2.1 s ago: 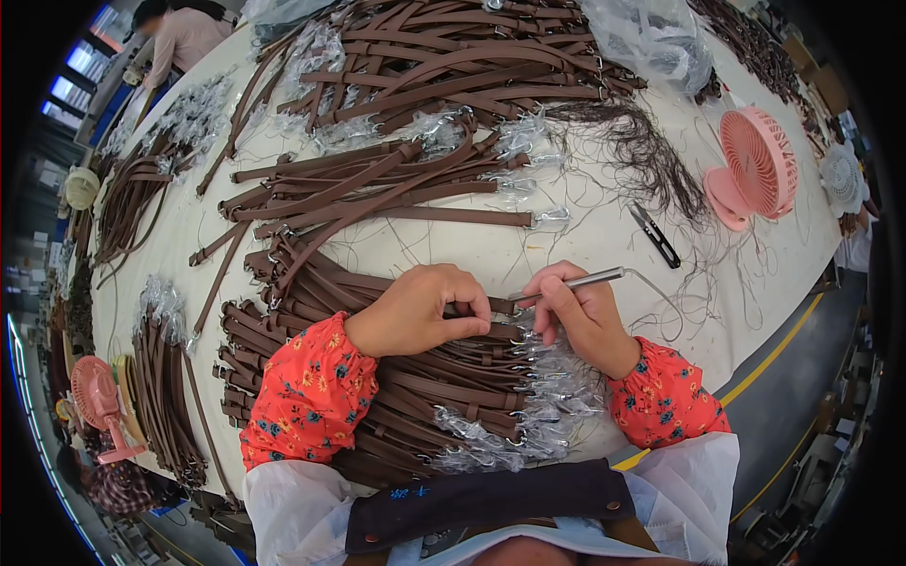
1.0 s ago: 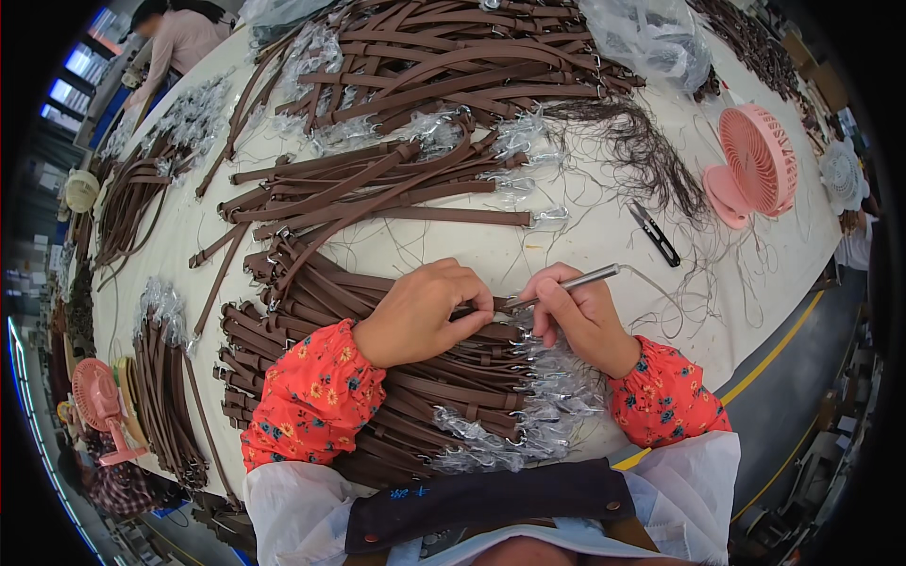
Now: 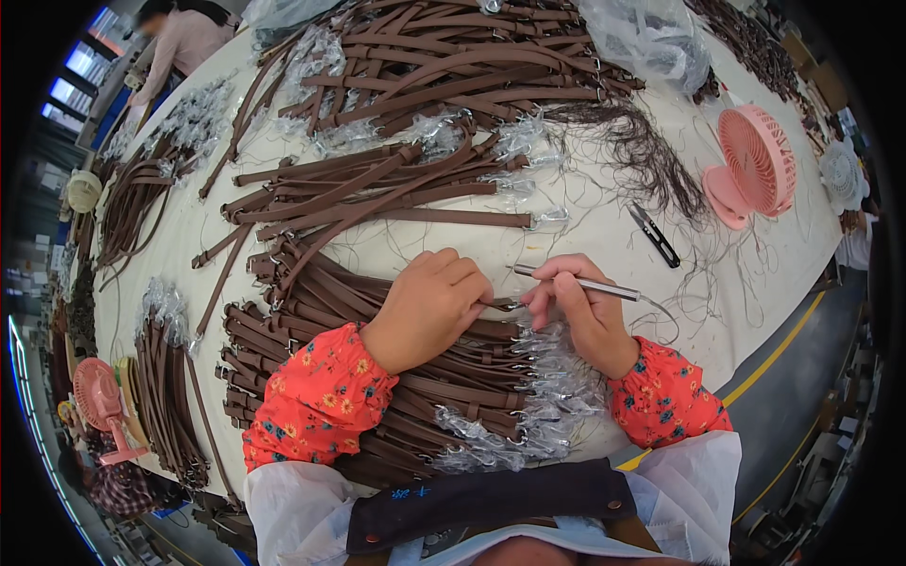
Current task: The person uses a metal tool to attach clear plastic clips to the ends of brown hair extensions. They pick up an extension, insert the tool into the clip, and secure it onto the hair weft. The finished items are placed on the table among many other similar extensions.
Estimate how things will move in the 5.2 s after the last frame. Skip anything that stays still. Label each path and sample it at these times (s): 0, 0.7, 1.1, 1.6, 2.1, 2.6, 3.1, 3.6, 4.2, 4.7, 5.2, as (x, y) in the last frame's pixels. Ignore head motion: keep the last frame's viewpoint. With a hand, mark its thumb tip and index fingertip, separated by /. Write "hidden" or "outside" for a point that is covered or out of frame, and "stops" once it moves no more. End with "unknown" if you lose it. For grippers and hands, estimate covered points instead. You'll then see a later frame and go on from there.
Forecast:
corded metal pen tool: (575, 280) (585, 266) (566, 285) (564, 285) (566, 282) (566, 282) (563, 290) (510, 339) (588, 263) (584, 274) (587, 265)
brown strap with clip: (385, 287) (386, 283) (388, 283) (389, 283) (388, 282) (387, 283) (380, 294) (362, 336) hidden hidden hidden
brown strap with clip: (411, 214) (411, 214) (411, 214) (411, 214) (411, 214) (411, 214) (411, 214) (411, 214) (389, 262) (395, 259) (399, 252)
left hand: (479, 305)/(479, 295) (491, 309)/(508, 287) (481, 295)/(480, 288) (481, 304)/(479, 296) (487, 293)/(490, 282) (487, 290)/(485, 282) (480, 316)/(481, 312) (436, 355)/(436, 348) (492, 290)/(499, 262) (499, 314)/(513, 288) (506, 291)/(507, 282)
right hand: (559, 280)/(535, 276) (576, 261)/(548, 255) (546, 280)/(526, 295) (543, 282)/(524, 296) (549, 276)/(527, 289) (546, 278)/(525, 288) (543, 297)/(529, 286) (491, 360)/(484, 348) (565, 266)/(550, 238) (563, 279)/(544, 253) (574, 262)/(549, 249)

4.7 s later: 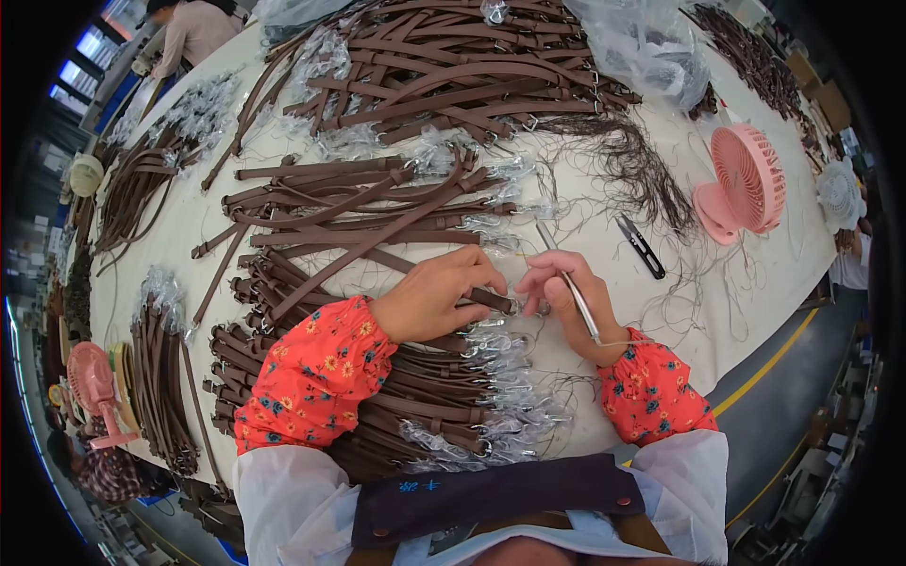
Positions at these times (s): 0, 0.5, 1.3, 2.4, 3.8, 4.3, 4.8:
brown strap with clip: (388, 259) (392, 253) (397, 248) stops
left hand: (486, 316)/(501, 292) (494, 294)/(495, 286) (489, 290)/(486, 283) (482, 292)/(489, 282) (487, 304)/(492, 288) (493, 302)/(497, 286) (489, 291)/(489, 284)
right hand: (548, 286)/(532, 260) (560, 270)/(537, 256) (549, 272)/(530, 285) (547, 275)/(527, 291) (560, 269)/(539, 267) (565, 267)/(541, 263) (554, 267)/(532, 282)

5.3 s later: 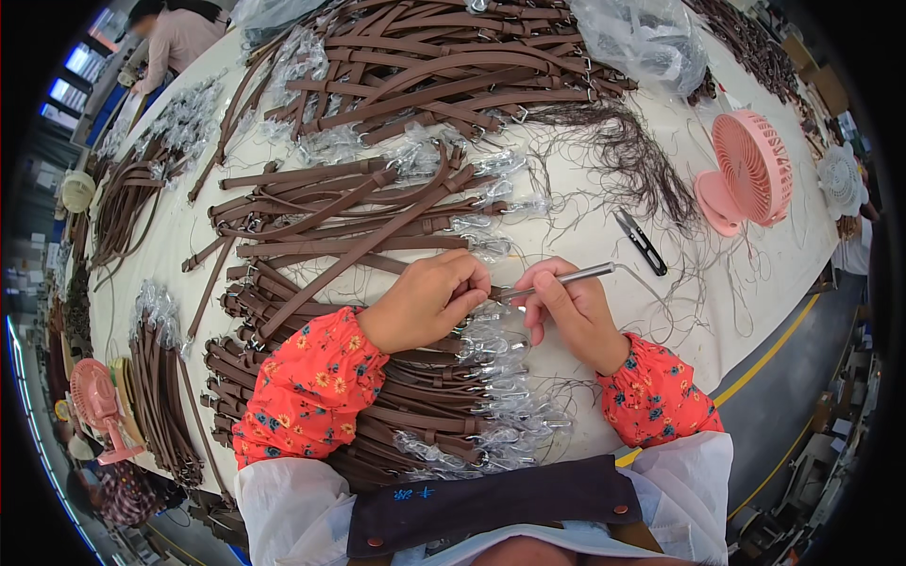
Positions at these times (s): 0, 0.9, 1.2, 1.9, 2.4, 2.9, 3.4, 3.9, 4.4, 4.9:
corded metal pen tool: (564, 277) (562, 279) (561, 278) (545, 298) (557, 293) (573, 269) (564, 278) stops
brown strap with clip: (382, 263) (382, 264) (383, 262) (365, 307) hidden hidden hidden hidden hidden hidden
brown strap with clip: (368, 245) (368, 245) (368, 245) (368, 245) (376, 273) stops
left hand: (480, 298)/(476, 291) (481, 292)/(483, 283) (479, 291)/(480, 284) (457, 340)/(458, 332) (477, 305)/(488, 283) (486, 303)/(500, 292) (480, 302)/(477, 297) (480, 316)/(476, 308) (480, 306)/(480, 298) (479, 306)/(473, 297)

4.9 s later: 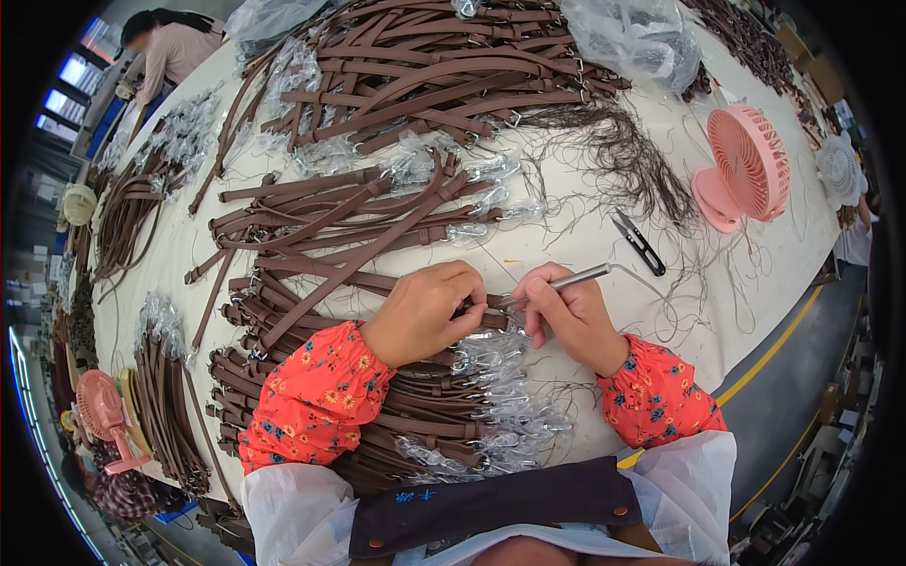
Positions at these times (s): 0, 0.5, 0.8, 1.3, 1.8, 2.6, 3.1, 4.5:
corded metal pen tool: (558, 283) (562, 282) (567, 275) (572, 267) (564, 275) (557, 281) (558, 279) (530, 316)
brown strap with clip: (377, 280) (377, 280) (375, 282) (375, 285) (377, 279) (377, 280) (377, 279) (386, 327)
left hand: (477, 311)/(471, 303) (470, 311)/(470, 303) (477, 308)/(478, 294) (486, 308)/(491, 289) (475, 297)/(474, 290) (477, 306)/(473, 299) (481, 300)/(482, 288) (415, 240)/(424, 207)
right hand: (532, 282)/(519, 299) (536, 280)/(520, 295) (549, 273)/(526, 274) (558, 263)/(533, 256) (550, 268)/(524, 281) (534, 280)/(516, 292) (539, 273)/(519, 290) (505, 326)/(495, 317)

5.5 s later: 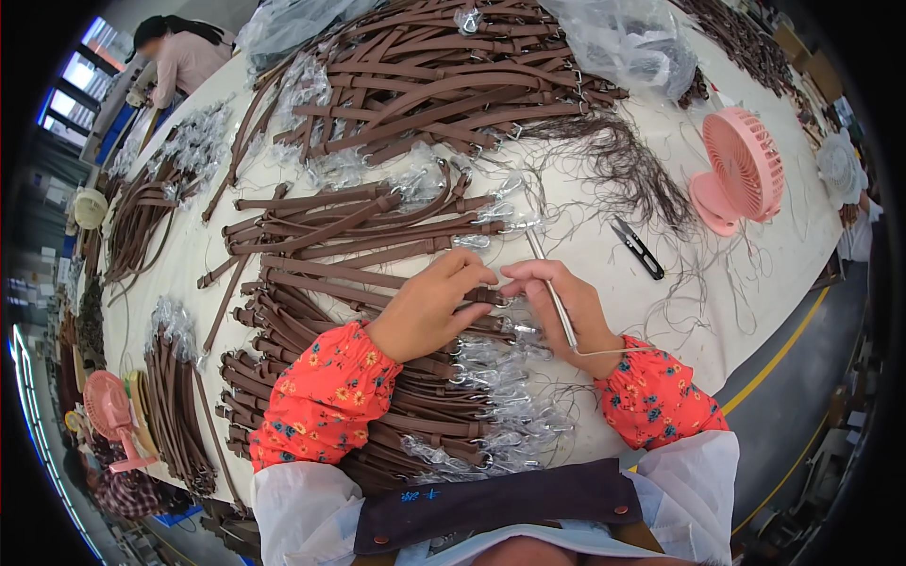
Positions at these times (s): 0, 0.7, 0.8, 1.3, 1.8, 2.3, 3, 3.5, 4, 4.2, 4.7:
corded metal pen tool: (551, 286) (554, 286) (565, 288) (572, 281) (559, 294) (553, 293) (557, 290) (552, 291) (553, 291) (554, 291) (561, 289)
left hand: (485, 309)/(489, 280) (487, 318)/(491, 297) (488, 318)/(490, 299) (489, 302)/(485, 294) (480, 294)/(475, 290) (483, 303)/(477, 298) (469, 311)/(473, 306) (472, 305)/(468, 298) (473, 305)/(469, 298) (472, 305)/(469, 297) (466, 289)/(461, 271)
right hand: (527, 294)/(516, 271) (532, 288)/(524, 268) (543, 285)/(529, 264) (556, 276)/(532, 280) (530, 293)/(512, 299) stops

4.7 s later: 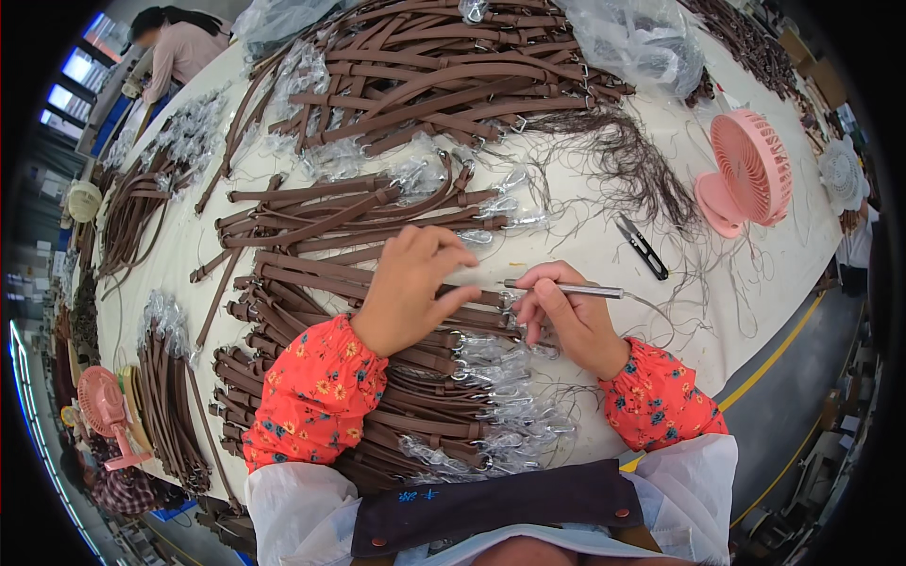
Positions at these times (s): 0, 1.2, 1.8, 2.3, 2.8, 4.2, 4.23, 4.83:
brown strap with clip: (369, 252) (369, 252) (369, 252) (369, 252) (369, 252) (379, 291) stops
left hand: (465, 285)/(461, 267) (475, 292)/(474, 290) (476, 301)/(472, 298) (479, 294)/(478, 286) (459, 302)/(460, 294) (469, 317)/(468, 310) (469, 317)/(467, 312) (476, 302)/(477, 294)

